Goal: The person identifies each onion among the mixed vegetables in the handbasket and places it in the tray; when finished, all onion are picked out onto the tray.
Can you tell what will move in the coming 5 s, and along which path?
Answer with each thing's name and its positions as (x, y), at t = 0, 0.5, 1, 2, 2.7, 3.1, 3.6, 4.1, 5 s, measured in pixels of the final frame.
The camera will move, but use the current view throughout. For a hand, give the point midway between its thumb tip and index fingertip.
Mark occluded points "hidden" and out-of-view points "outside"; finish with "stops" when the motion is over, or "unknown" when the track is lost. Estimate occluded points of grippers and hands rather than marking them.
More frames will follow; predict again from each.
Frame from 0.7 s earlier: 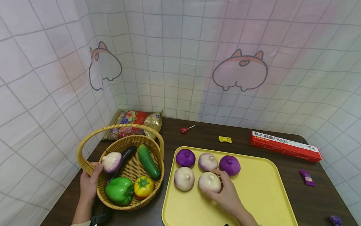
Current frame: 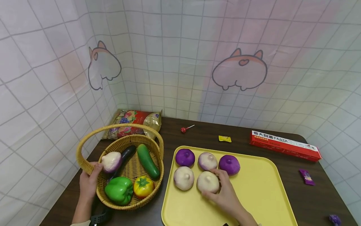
right hand: (205, 179) (204, 179) (205, 178) (187, 166) (127, 164) (122, 155) (120, 154) (113, 155) (113, 157)

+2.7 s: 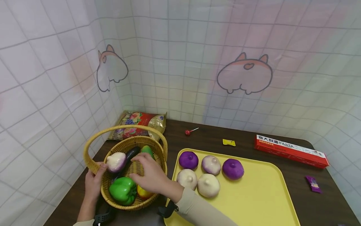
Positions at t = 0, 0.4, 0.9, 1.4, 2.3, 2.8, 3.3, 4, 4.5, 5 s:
white and purple onion: (116, 163) (116, 163) (116, 162) (116, 162) (118, 162) (132, 164) (152, 168) (195, 170) (219, 175) (236, 185)
right hand: (132, 164) (127, 155) (125, 154) (118, 155) (118, 157) (129, 161) (149, 167) (190, 169) (214, 173) (232, 181)

